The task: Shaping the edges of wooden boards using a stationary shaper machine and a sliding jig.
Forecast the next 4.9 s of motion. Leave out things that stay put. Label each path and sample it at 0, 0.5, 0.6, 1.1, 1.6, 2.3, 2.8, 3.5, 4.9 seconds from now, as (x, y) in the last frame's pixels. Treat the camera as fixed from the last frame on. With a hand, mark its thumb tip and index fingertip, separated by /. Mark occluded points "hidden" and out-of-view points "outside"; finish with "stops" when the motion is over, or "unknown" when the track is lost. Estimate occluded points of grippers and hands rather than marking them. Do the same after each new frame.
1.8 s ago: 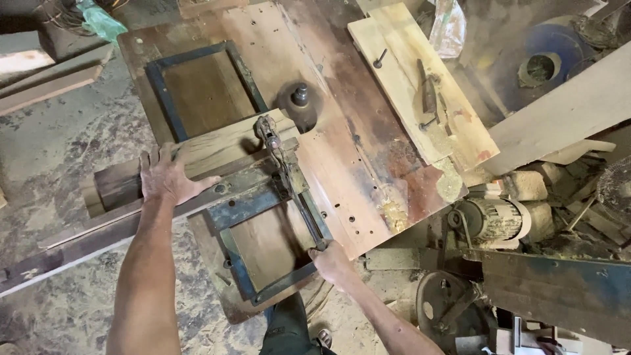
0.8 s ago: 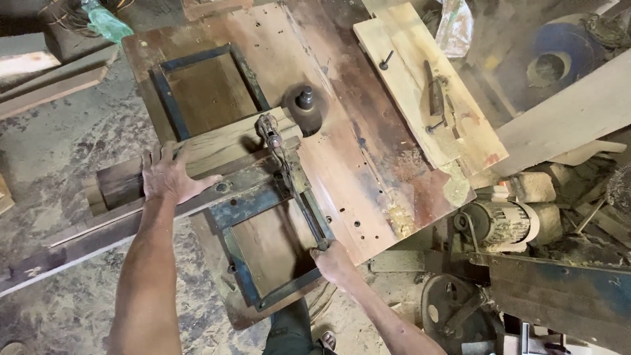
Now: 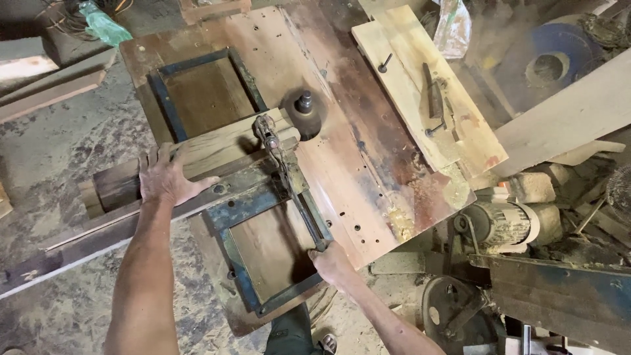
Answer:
dark-streaked wooden board: (197, 158) (196, 155) (196, 154) (196, 152) (195, 150) (193, 146) (184, 131) (223, 214) (230, 217)
sliding jig with fence and lever clamp: (248, 184) (248, 182) (248, 181) (247, 180) (247, 178) (246, 175) (238, 158) (274, 242) (288, 244)
left hand: (218, 182)/(188, 146) (214, 180)/(187, 144) (214, 179)/(187, 143) (213, 176)/(186, 140) (212, 174)/(185, 139) (211, 171)/(184, 137) (207, 151)/(177, 121) (217, 221)/(196, 201) (234, 227)/(206, 201)
right hand: (307, 258)/(309, 266) (307, 254)/(310, 263) (306, 253)/(308, 261) (305, 249)/(309, 257) (306, 249)/(310, 256) (307, 247)/(311, 255) (293, 227)/(296, 232) (375, 337)/(361, 330) (363, 322)/(370, 326)

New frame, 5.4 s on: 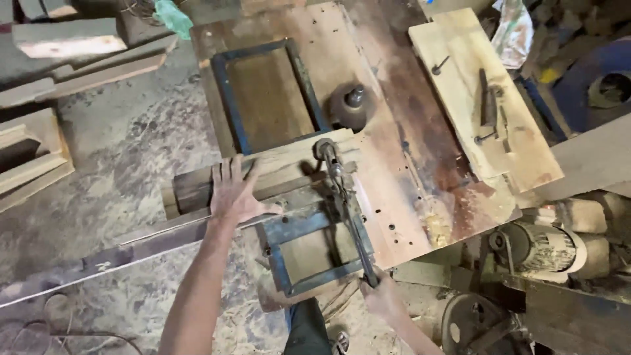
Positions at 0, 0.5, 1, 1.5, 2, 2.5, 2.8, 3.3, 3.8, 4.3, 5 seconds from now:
dark-streaked wooden board: (264, 172) (259, 159) (258, 154) (257, 149) (254, 145) (254, 140) (253, 138) (252, 135) (251, 130) (248, 124) (274, 197)
sliding jig with fence and lever clamp: (306, 202) (301, 189) (299, 185) (296, 180) (295, 176) (294, 172) (293, 171) (292, 167) (290, 162) (290, 154) (314, 235)
left hand: (282, 215)/(261, 157) (273, 179)/(254, 145) (273, 173)/(252, 140) (270, 168)/(251, 136) (269, 164)/(248, 132) (267, 160)/(247, 129) (267, 158)/(246, 127) (265, 154)/(245, 122) (265, 150)/(244, 120) (263, 142)/(241, 113) (268, 211)/(261, 179)
right hand: (360, 282)/(361, 280) (361, 272)/(367, 249) (349, 264)/(359, 244) (346, 257)/(358, 240) (347, 256)/(356, 236) (345, 253)/(353, 234) (342, 245)/(352, 231) (340, 242)/(351, 226) (335, 228)/(351, 219) (333, 218)/(349, 213) (379, 324)/(373, 310)

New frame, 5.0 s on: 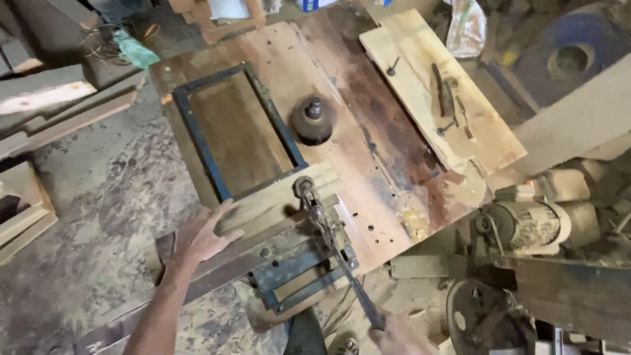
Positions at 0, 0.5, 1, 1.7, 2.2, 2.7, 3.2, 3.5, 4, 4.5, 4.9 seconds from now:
dark-streaked wooden board: (247, 214) (252, 213) (249, 219) (236, 182) (233, 174) (233, 171) (240, 165) (241, 164) (240, 151) (240, 141) (234, 144)
sliding jig with fence and lever clamp: (293, 246) (297, 242) (291, 244) (275, 208) (270, 201) (271, 195) (271, 188) (272, 188) (269, 180) (267, 169) (265, 175)
left hand: (243, 229)/(233, 199) (251, 222)/(239, 196) (268, 249)/(239, 199) (254, 202)/(226, 170) (247, 194)/(219, 162) (245, 190)/(219, 158) (242, 190)/(219, 153) (244, 194)/(222, 155) (244, 179)/(221, 148) (244, 165)/(222, 137) (242, 171)/(217, 138)
right hand: (369, 323)/(362, 310) (384, 332)/(380, 317) (362, 325)/(360, 313) (344, 282)/(346, 260) (341, 285)/(336, 254) (336, 275)/(328, 259) (324, 263)/(324, 257) (342, 275)/(333, 276) (345, 274)/(336, 277) (338, 273)/(335, 271) (344, 275)/(339, 283)

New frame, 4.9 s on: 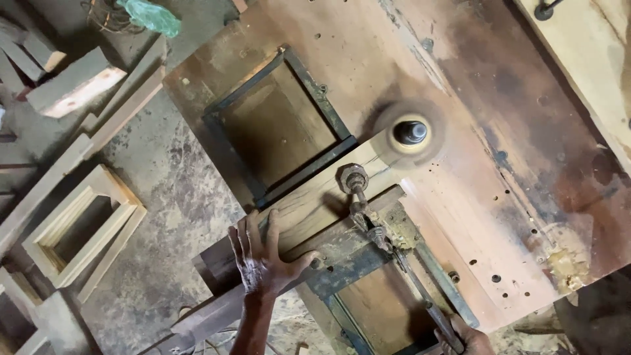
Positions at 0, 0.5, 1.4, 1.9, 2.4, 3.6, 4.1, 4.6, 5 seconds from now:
dark-streaked wooden board: (299, 210) (293, 207) (287, 202) (275, 177) (318, 250) outside outside outside outside
sliding jig with fence and lever clamp: (347, 247) (344, 241) (342, 234) (324, 213) (357, 277) (416, 343) stops
left hand: (317, 251)/(275, 208) (312, 246)/(270, 203) (308, 236)/(265, 196) (290, 214)/(248, 170) (321, 276)/(284, 231) unknown
right hand: (450, 313)/(443, 320) (453, 311)/(448, 311) (442, 302)/(438, 301) (415, 293)/(410, 285) (462, 339)/(457, 340) outside outside outside outside

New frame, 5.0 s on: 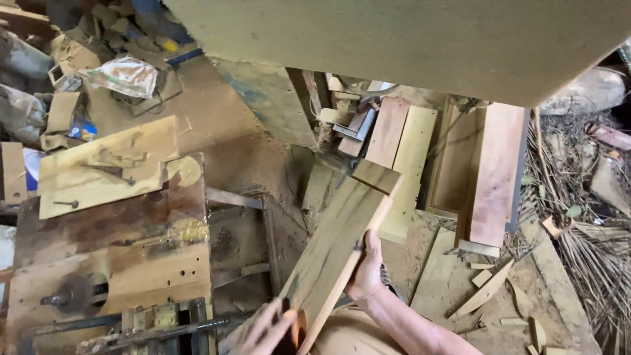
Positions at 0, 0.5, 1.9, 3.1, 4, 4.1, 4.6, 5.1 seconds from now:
dark-streaked wooden board: (335, 251) (340, 241) (386, 153) (377, 158) stops
pale yellow wooden board: (410, 170) (410, 170) (410, 177) (325, 227) (290, 208) (278, 222) (277, 241) (268, 230)
left hand: (296, 344)/(289, 309) (321, 276)/(301, 267) (390, 214)/(383, 212) (312, 315)/(286, 280) (302, 277)/(285, 258) (306, 274)/(296, 261) (307, 285)/(300, 272) (296, 275)/(292, 263)
right hand: (369, 232)/(343, 230) (377, 232)/(356, 235) (396, 234)/(407, 236) (350, 216)/(327, 215) (284, 214)/(300, 207) (267, 222)/(279, 225) (270, 233)/(274, 236) (270, 214)/(264, 212)

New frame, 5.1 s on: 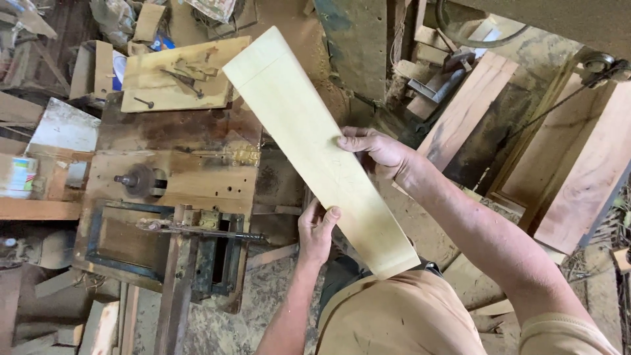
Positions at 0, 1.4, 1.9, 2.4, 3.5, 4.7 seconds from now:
pale yellow wooden board: (320, 160) (369, 176) (350, 221) (316, 241) (309, 244) (183, 305)
left hand: (341, 205)/(338, 194) (363, 242)/(338, 204) (310, 256)/(303, 239) (290, 297)/(307, 261) (285, 286)/(305, 262) outside/(177, 352)
right hand: (330, 139)/(323, 138) (357, 162)/(346, 185) (337, 211)/(308, 209) (314, 219)/(302, 233) (300, 229)/(288, 240) (238, 270)/(232, 238)

